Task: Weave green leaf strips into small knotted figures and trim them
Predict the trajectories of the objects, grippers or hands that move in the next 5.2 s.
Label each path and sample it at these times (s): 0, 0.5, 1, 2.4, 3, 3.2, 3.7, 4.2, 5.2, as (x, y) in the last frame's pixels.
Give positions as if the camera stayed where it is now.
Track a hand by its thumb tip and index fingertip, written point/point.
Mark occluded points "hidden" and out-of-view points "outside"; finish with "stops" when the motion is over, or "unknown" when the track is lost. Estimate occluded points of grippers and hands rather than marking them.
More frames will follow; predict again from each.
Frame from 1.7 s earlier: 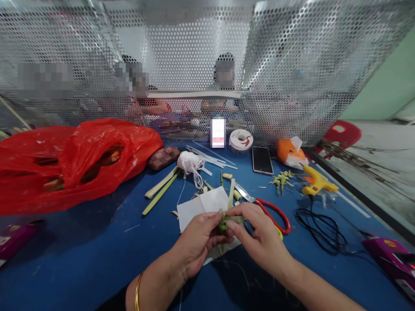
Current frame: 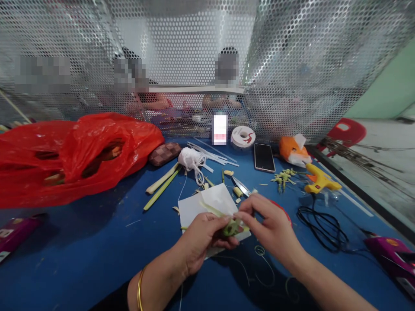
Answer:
woven green leaf strips: (231, 227) (242, 247) (234, 240) (216, 210) (209, 202) (209, 200) (213, 203) (227, 211) (213, 205)
left hand: (236, 216)/(240, 227) (244, 243)/(249, 253) (245, 225)/(248, 237) (217, 197)/(225, 203) (222, 208)/(220, 192) (222, 203)/(220, 192) (223, 203)/(222, 195) (231, 210)/(233, 201) (226, 208)/(220, 206)
right hand: (239, 209)/(242, 217) (229, 223)/(230, 229) (218, 210)/(220, 218) (238, 191)/(236, 198) (217, 224)/(219, 236) (217, 234)/(229, 250) (220, 241)/(221, 248) (229, 202)/(230, 208) (229, 213)/(230, 224)

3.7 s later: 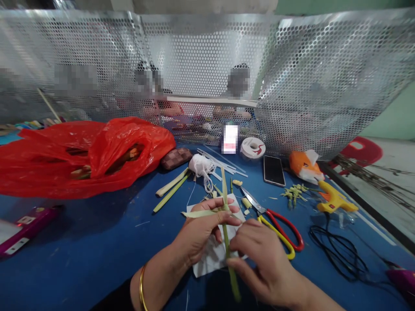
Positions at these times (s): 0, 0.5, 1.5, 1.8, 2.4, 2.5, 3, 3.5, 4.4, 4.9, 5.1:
woven green leaf strips: (225, 211) (239, 221) (225, 213) (224, 214) (241, 232) (246, 244) (252, 259) (252, 260) (245, 242) (241, 229) (242, 231)
left hand: (235, 212)/(233, 204) (244, 221)/(245, 211) (239, 218)/(231, 215) (239, 217)/(233, 220) (250, 235)/(248, 240) (260, 253)/(253, 264) (263, 254)/(254, 286) (266, 260)/(270, 284) (253, 244)/(254, 261) (244, 216)/(242, 216) (251, 227)/(249, 225)
right hand: (232, 251)/(233, 259) (242, 212)/(243, 218) (241, 223)/(241, 235) (244, 222)/(244, 233) (251, 218)/(248, 215) (244, 226)/(240, 225) (240, 227)/(246, 235) (242, 218)/(242, 228) (241, 215)/(243, 225) (248, 206)/(249, 218) (247, 208)/(247, 219)

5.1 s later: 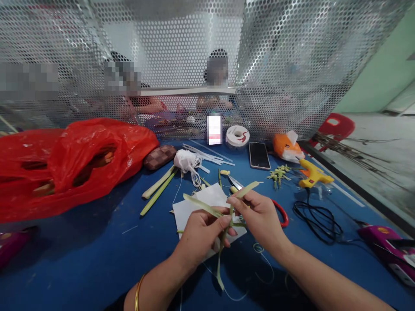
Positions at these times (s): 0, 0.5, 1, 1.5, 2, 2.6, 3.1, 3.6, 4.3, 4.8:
woven green leaf strips: (228, 220) (228, 228) (212, 199) (213, 202) (210, 200) (216, 209) (217, 209) (217, 208) (234, 249) (230, 223)
left hand: (235, 216)/(235, 213) (243, 230)/(240, 241) (216, 198)/(214, 192) (220, 204)/(217, 195) (217, 201)/(215, 194) (226, 208)/(223, 213) (224, 207)/(221, 211) (221, 209)/(222, 205) (245, 245)/(242, 259) (233, 216)/(236, 228)
right hand: (230, 198)/(232, 208) (227, 205)/(228, 216) (222, 211)/(221, 218) (217, 226)/(225, 239) (215, 223)/(223, 241) (230, 202)/(233, 210) (231, 201)/(236, 213) (241, 191)/(237, 190) (218, 220)/(224, 223) (225, 196)/(219, 201)

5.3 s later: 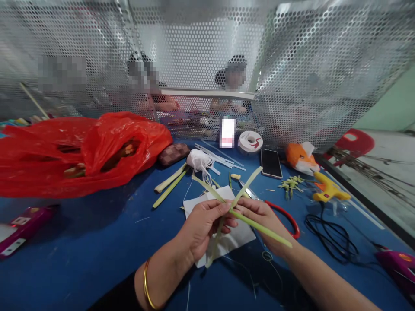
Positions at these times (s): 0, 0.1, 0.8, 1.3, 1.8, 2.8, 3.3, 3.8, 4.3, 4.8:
woven green leaf strips: (231, 209) (227, 203) (230, 203) (233, 205) (230, 204) (229, 208) (238, 216) (241, 222) (233, 204) (238, 214)
white paper sheet: (219, 226) (219, 226) (219, 226) (219, 226) (219, 226) (219, 226) (219, 226) (219, 226) (220, 234) (216, 236)
left hand: (233, 201)/(235, 206) (229, 197)/(231, 200) (237, 206)/(232, 196) (239, 209)/(235, 200) (238, 206)/(234, 200) (237, 205)/(234, 205) (245, 218)/(244, 217) (243, 219)/(244, 225) (235, 201)/(229, 200) (243, 210)/(236, 210)
right hand: (234, 206)/(227, 207) (233, 206)/(229, 205) (227, 218)/(230, 222) (226, 218)/(232, 231) (227, 222)/(241, 241) (246, 209)/(241, 213) (268, 180)/(245, 197) (243, 201)/(242, 209) (320, 186)/(270, 181) (240, 212)/(240, 220)

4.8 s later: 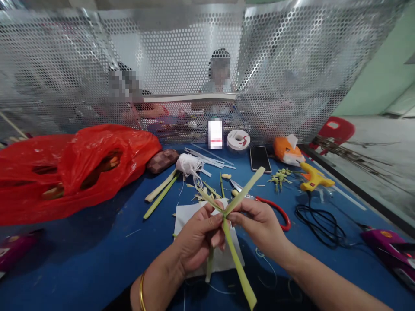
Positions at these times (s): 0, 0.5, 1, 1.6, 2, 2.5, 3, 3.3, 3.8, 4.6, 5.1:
woven green leaf strips: (224, 216) (222, 212) (219, 209) (211, 202) (211, 200) (213, 209) (219, 203) (219, 198) (215, 209) (221, 230) (214, 215)
left hand: (228, 212)/(223, 212) (223, 208)/(226, 206) (220, 202)/(223, 207) (207, 193)/(211, 195) (209, 194)/(213, 195) (217, 205)/(222, 208) (203, 192)/(208, 193) (210, 200)/(212, 193) (223, 205)/(223, 201) (233, 223)/(233, 225) (221, 207)/(223, 205)
right hand: (226, 214)/(227, 222) (231, 206)/(224, 200) (236, 189)/(230, 195) (233, 197)/(236, 206) (234, 199)/(231, 201) (242, 202)/(241, 202) (234, 202)/(232, 209) (236, 200)/(233, 206) (228, 210)/(226, 219) (231, 222)/(221, 226) (219, 238)/(207, 232)

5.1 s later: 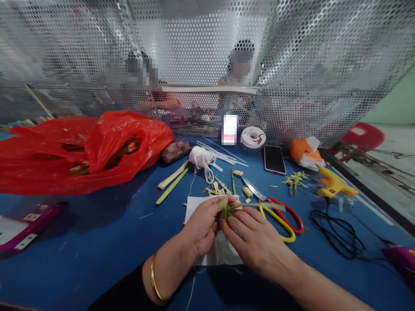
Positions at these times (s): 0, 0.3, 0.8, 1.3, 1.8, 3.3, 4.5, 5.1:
woven green leaf strips: (226, 208) (229, 207) (228, 202) (232, 204) (228, 201) (229, 216) (220, 202) (223, 206)
left hand: (235, 201)/(236, 200) (237, 201)/(240, 201) (236, 200)/(236, 202) (228, 200)/(227, 213) (229, 194)/(234, 196) unknown
right hand: (231, 231)/(218, 223) (232, 225)/(221, 219) (238, 208)/(238, 196) (250, 199)/(240, 203) (249, 198)/(247, 189) (237, 231)/(227, 231) (230, 219)/(224, 220) (223, 238)/(215, 237)

